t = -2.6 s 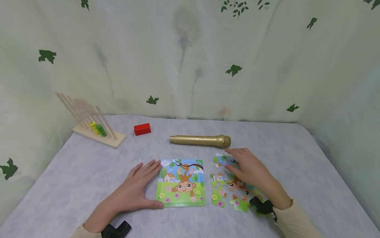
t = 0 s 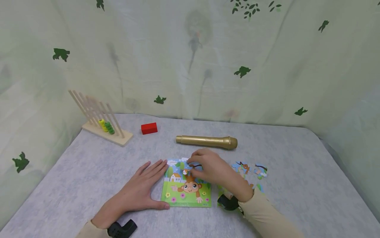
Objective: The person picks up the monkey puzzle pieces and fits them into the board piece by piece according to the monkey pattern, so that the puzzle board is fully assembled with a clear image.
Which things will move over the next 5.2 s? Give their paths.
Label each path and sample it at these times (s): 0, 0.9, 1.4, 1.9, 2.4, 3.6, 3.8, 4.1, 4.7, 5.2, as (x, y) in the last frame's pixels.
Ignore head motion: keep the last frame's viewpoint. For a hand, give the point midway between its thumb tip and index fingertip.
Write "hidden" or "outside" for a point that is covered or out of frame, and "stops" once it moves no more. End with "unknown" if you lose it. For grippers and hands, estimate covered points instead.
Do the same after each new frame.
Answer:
puzzle piece with cloud and tree: (186, 165) (173, 167) stops
right hand: (183, 168) (172, 171) (172, 172) (179, 169) (192, 169) (217, 162) (221, 162) (227, 161) (234, 163) (235, 166)

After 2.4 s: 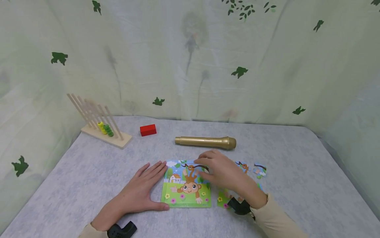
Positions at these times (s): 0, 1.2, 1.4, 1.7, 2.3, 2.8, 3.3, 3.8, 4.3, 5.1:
puzzle piece with monkey legs and tail: (242, 167) (242, 167) (242, 167) (242, 167) (242, 167) (243, 167) (242, 167) (241, 167) (235, 163) (221, 164)
right hand: (191, 169) (216, 162) (220, 162) (226, 161) (233, 163) (234, 166) (235, 168) (236, 166) (232, 163) (216, 164)

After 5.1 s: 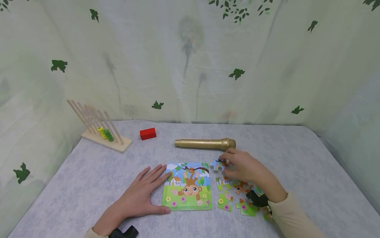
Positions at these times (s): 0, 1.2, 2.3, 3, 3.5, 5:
puzzle piece with monkey legs and tail: (221, 165) (202, 168) (188, 171) stops
right hand: (216, 166) (196, 168) (183, 174) (183, 174) (191, 174) (231, 165)

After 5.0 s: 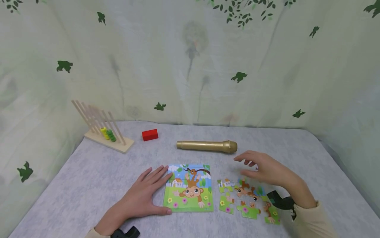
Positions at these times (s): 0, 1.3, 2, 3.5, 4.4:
puzzle piece with branch and sky: (262, 173) (262, 173) (260, 173) (250, 169) (231, 166)
right hand: (233, 167) (252, 173) (252, 174) (243, 169) (226, 165)

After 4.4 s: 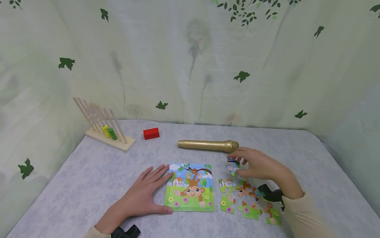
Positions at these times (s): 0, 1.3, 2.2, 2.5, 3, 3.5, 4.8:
puzzle piece with branch and sky: (233, 166) (207, 173) stops
right hand: (227, 165) (199, 172) (196, 173) (196, 174) (202, 176) (211, 180) (219, 186)

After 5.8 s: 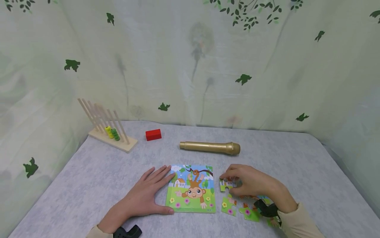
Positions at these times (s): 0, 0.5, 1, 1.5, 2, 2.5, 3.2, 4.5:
puzzle piece with house and fence: (227, 184) (226, 181) (216, 179) (203, 178) (193, 179) (183, 184) (178, 185) (178, 185)
right hand: (219, 185) (218, 182) (209, 178) (196, 178) (186, 180) (178, 183) (173, 187) (184, 185)

